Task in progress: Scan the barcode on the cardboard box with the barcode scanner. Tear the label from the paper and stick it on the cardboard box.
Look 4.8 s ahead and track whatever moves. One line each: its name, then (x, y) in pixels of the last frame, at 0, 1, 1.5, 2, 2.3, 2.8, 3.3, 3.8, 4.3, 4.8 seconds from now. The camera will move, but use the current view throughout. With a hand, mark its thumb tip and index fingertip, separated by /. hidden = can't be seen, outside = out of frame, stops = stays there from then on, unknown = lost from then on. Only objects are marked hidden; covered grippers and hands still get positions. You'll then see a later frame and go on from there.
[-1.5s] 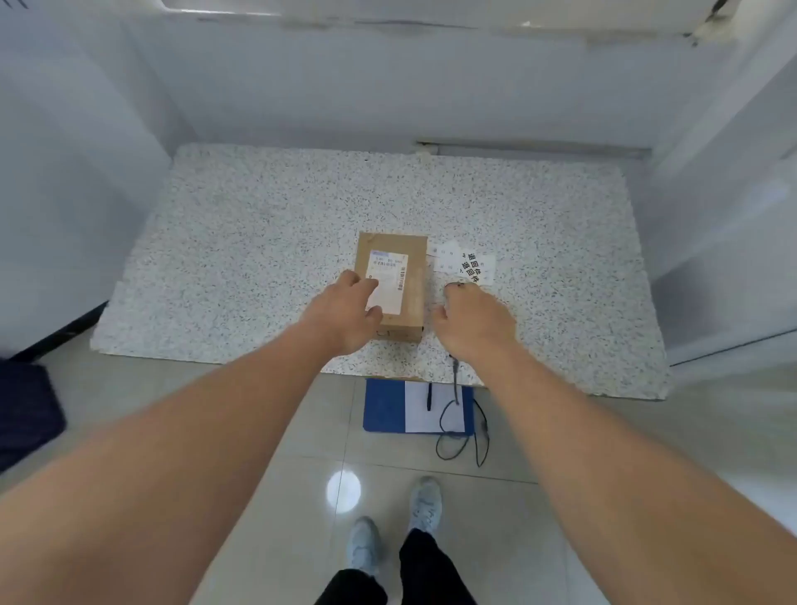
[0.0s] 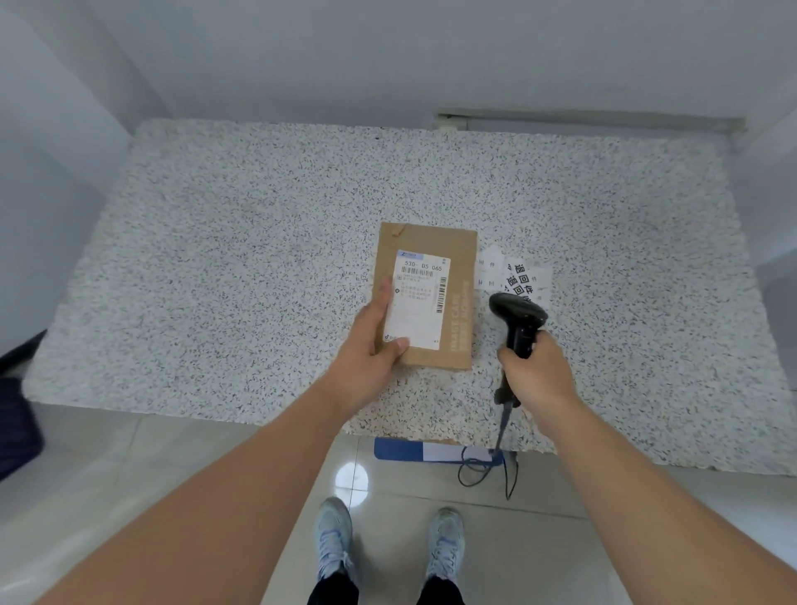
brown cardboard box: (425, 296) (420, 253) (421, 259) (411, 304) stops
black barcode scanner: (518, 339) (494, 307) (496, 302) (506, 332) (508, 340) (505, 346) stops
left hand: (399, 341)/(386, 277) (403, 301)/(385, 234) (406, 307)/(387, 241) (393, 346)/(379, 281) (393, 342)/(379, 284) (457, 300)/(448, 255) (519, 256)/(525, 222) (493, 275)/(509, 273) (500, 273)/(512, 264) (520, 268)/(520, 266)
right hand: (504, 348)/(512, 341) (478, 321)/(477, 317) (482, 322)/(479, 311) (493, 347)/(515, 335) (495, 352)/(521, 343) (481, 355)/(508, 348) (552, 286)/(547, 277) (523, 300)/(531, 287) (531, 298)/(532, 288) (540, 288)/(539, 284)

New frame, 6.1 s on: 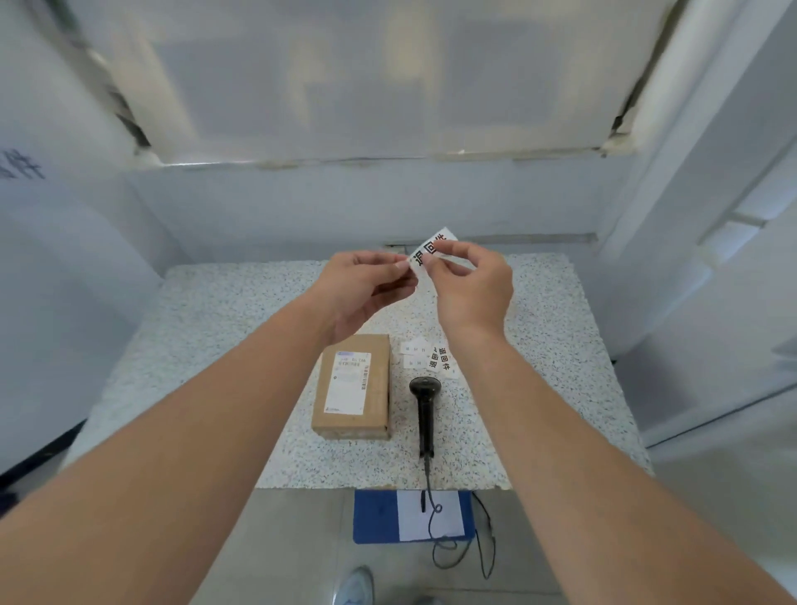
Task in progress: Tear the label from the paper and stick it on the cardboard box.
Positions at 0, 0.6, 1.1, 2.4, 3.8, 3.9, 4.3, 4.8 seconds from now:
white label with black Chinese characters: (432, 250) (359, 208) (250, 221) (281, 308) (342, 363) (343, 364) (330, 367) (331, 353)
left hand: (406, 274)/(410, 271) (333, 247)/(340, 240) (250, 230)/(260, 231) (272, 299)/(272, 310) (284, 358)/(275, 364) (286, 353)/(277, 360) (328, 361)/(318, 375) (314, 360)/(315, 366)
right hand: (428, 257)/(435, 246) (361, 219)/(372, 203) (258, 221)/(273, 212) (291, 310)/(300, 315) (347, 364)/(351, 372) (347, 365)/(351, 373) (335, 367)/(341, 375) (334, 357)/(338, 355)

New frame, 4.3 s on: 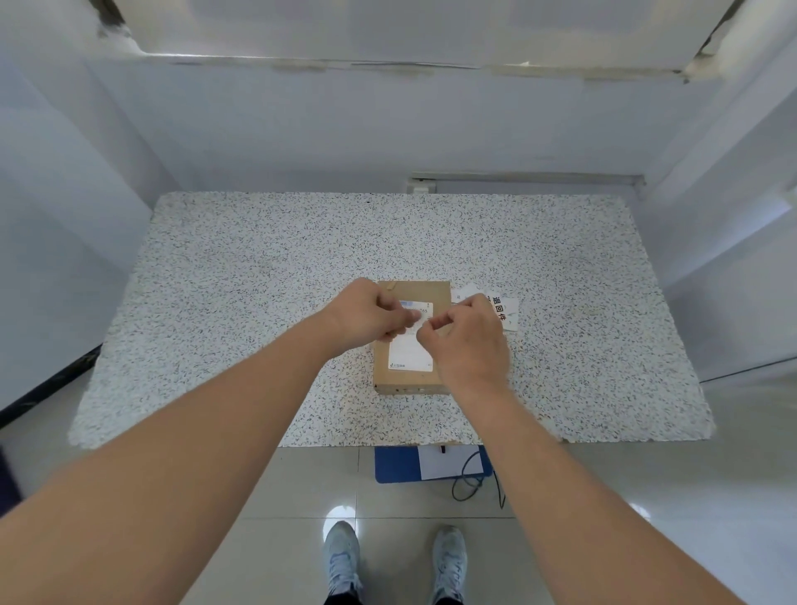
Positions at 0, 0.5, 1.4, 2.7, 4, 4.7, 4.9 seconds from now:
white label with black Chinese characters: (421, 322) (422, 305) (411, 299) (419, 291) stops
left hand: (418, 315)/(404, 331) (397, 313)/(396, 320) (389, 300)/(380, 299) (396, 290)/(396, 297) (412, 282)/(376, 282) (403, 291)/(375, 283) (409, 299)/(376, 286)
right hand: (426, 322)/(432, 331) (428, 310)/(429, 308) (431, 299)/(431, 299) (438, 285)/(441, 290) (422, 283)/(450, 280) (432, 288)/(450, 281) (427, 290)/(449, 281)

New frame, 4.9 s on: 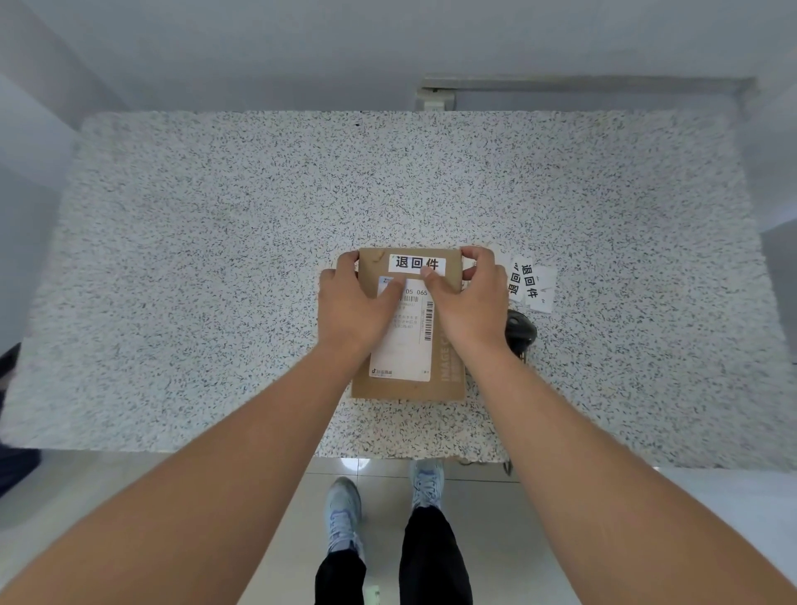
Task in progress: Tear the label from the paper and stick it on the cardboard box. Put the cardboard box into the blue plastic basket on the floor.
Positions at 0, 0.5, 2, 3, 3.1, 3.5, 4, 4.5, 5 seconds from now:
brown cardboard box: (408, 324) (410, 323) (381, 310) hidden hidden hidden hidden hidden hidden
white label with black Chinese characters: (417, 264) (417, 264) (392, 231) hidden hidden hidden hidden hidden hidden
left hand: (402, 276)/(358, 253) (373, 278)/(348, 252) (363, 364)/(353, 294) unknown
right hand: (428, 263)/(462, 249) (457, 269)/(469, 243) (391, 361)/(413, 302) unknown

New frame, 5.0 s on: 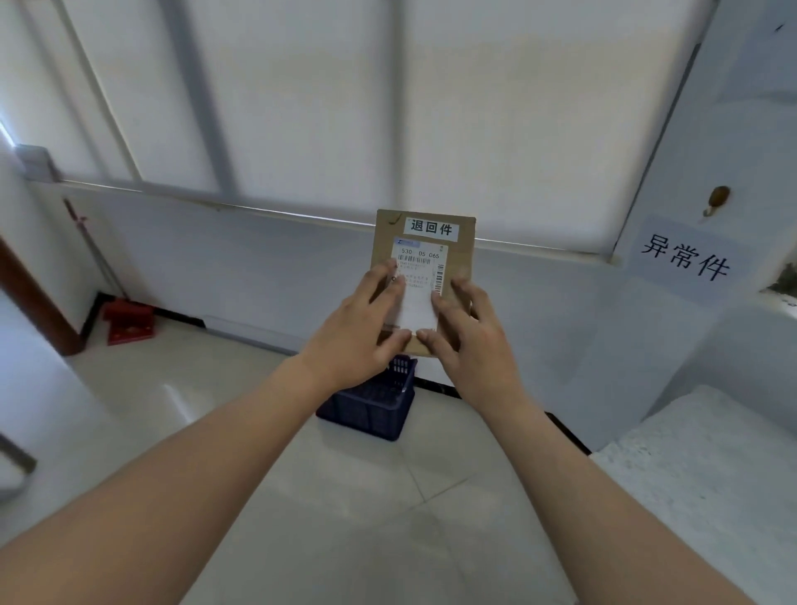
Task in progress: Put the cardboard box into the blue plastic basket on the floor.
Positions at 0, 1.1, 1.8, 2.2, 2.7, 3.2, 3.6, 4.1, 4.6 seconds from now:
brown cardboard box: (421, 283) (305, 273) (318, 272) (326, 283) (333, 307) (343, 342) (346, 359) (350, 374) (349, 378)
white label with black Chinese characters: (431, 228) (312, 246) (325, 253) (336, 267) (342, 295) (351, 332) (353, 349) (356, 364) (356, 367)
left hand: (411, 331)/(400, 274) (293, 292)/(292, 269) (309, 283)/(308, 270) (315, 293)/(319, 281) (319, 318)/(326, 307) (330, 352)/(338, 340) (335, 369)/(341, 358) (340, 385)/(346, 371) (339, 388)/(346, 373)
right hand: (425, 333)/(435, 296) (302, 293)/(315, 280) (314, 284)/(326, 276) (321, 293)/(333, 285) (325, 319)/(339, 307) (335, 356)/(346, 346) (342, 373)/(351, 363) (348, 389)/(355, 377) (348, 393)/(353, 380)

